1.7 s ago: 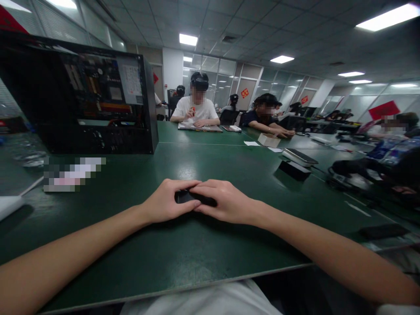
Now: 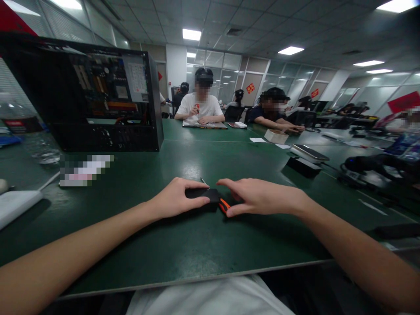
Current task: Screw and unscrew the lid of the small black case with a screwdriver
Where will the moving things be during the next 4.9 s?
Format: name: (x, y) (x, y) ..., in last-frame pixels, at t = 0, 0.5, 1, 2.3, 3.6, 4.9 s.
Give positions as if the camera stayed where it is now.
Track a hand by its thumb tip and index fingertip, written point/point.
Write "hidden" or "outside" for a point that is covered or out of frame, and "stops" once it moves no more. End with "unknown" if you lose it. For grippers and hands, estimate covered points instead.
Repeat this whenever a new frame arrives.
orange and black screwdriver: (222, 204) (220, 188) (240, 160) (216, 160) (208, 172) (206, 173)
left hand: (210, 201)/(212, 191) (211, 202)/(212, 191) (212, 202)/(212, 192) (212, 202)/(211, 190) (199, 211)/(204, 197) (199, 211)/(205, 196)
right hand: (224, 213)/(217, 189) (221, 195)/(219, 191) (249, 144)/(244, 143) (208, 155)/(209, 155) (205, 171)/(200, 168) (210, 171)/(197, 173)

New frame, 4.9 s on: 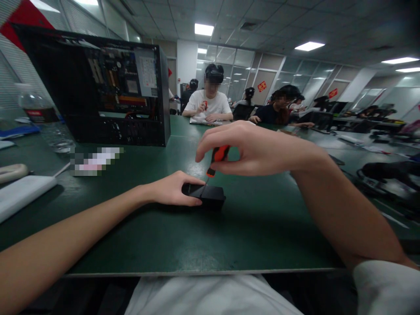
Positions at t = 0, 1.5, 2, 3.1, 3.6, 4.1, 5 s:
orange and black screwdriver: (212, 168) (235, 179) (233, 177) (248, 187) (247, 191) (247, 194) (237, 193)
left hand: (202, 207)/(209, 193) (218, 201)/(218, 193) (218, 200)/(217, 190) (217, 200)/(216, 189) stops
right hand: (216, 167)/(202, 168) (240, 183)/(235, 186) (233, 185)/(226, 186) (249, 195)/(235, 191) (250, 197)/(235, 194) (250, 200)/(236, 196) (233, 203)/(227, 200)

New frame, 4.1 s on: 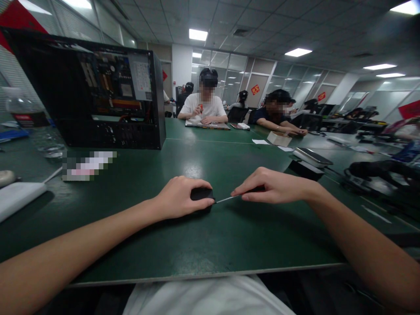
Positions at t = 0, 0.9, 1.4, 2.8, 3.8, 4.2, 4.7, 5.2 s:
orange and black screwdriver: (241, 195) (232, 195) (228, 192) (232, 185) (237, 185) (227, 191) (229, 188) (225, 189)
right hand: (244, 201)/(231, 198) (228, 205)/(222, 202) (226, 200)/(219, 195) (230, 190)/(225, 189) (234, 190)/(230, 190) (226, 196)/(212, 190) (222, 196)/(211, 190) (222, 192)/(210, 187)

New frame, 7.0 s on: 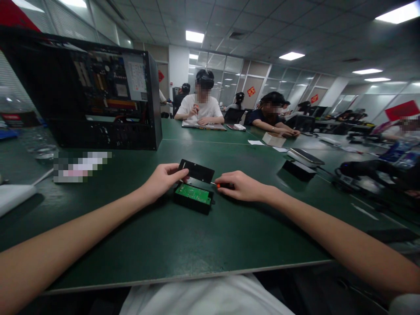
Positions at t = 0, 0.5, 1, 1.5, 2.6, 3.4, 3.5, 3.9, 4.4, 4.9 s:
small black case with green circuit board: (194, 198) (194, 198) (194, 198) (192, 196) (332, 195) stops
flat black case lid: (196, 171) (187, 167) (185, 158) (186, 155) (189, 163) (203, 178) (202, 180) (227, 178) (302, 182) (331, 184)
left hand: (192, 171)/(191, 175) (186, 168)/(184, 170) (185, 164)/(184, 171) (185, 163)/(185, 170) (191, 168)/(191, 177) (200, 183)/(197, 184) (202, 187)/(198, 188) (203, 189)/(205, 182) (202, 191)/(207, 190) (202, 190)/(206, 191)
right hand: (218, 191)/(213, 188) (215, 188)/(211, 186) (214, 183)/(210, 183) (190, 210)/(189, 188) (332, 194)/(342, 195) (215, 180)/(215, 184) (209, 187)/(212, 190) (224, 186)/(214, 180) unknown

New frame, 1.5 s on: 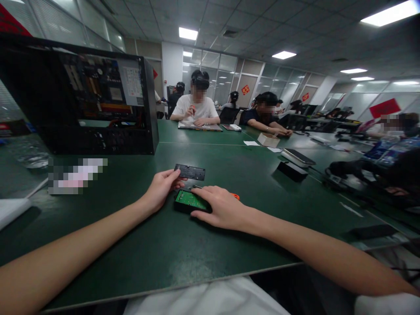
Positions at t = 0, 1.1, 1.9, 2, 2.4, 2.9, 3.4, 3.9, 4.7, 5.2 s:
small black case with green circuit board: (192, 202) (322, 195) (324, 201) (324, 201) (324, 201) (324, 201) (324, 201) (323, 200) stops
flat black case lid: (190, 172) (192, 179) (206, 193) (205, 195) (229, 192) (296, 187) (322, 185) (323, 186) stops
left hand: (185, 170)/(184, 176) (191, 175)/(191, 183) (200, 191)/(197, 191) (202, 194)/(199, 195) (204, 196)/(205, 188) (202, 198)/(207, 196) (203, 197)/(206, 198) stops
right hand: (192, 217)/(189, 195) (323, 193)/(332, 194) (216, 188)/(215, 190) (210, 195)/(212, 196) (224, 193)/(214, 187) unknown

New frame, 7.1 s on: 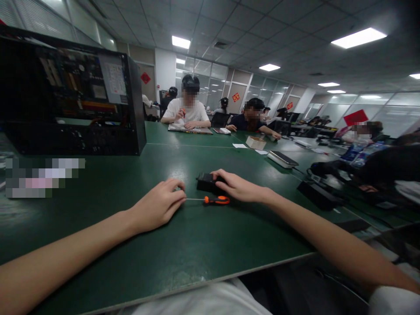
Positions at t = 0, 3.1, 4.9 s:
small black case: (212, 184) (199, 200) (196, 201)
left hand: (183, 199)/(183, 204) (187, 207)/(201, 198) (187, 206)/(196, 190)

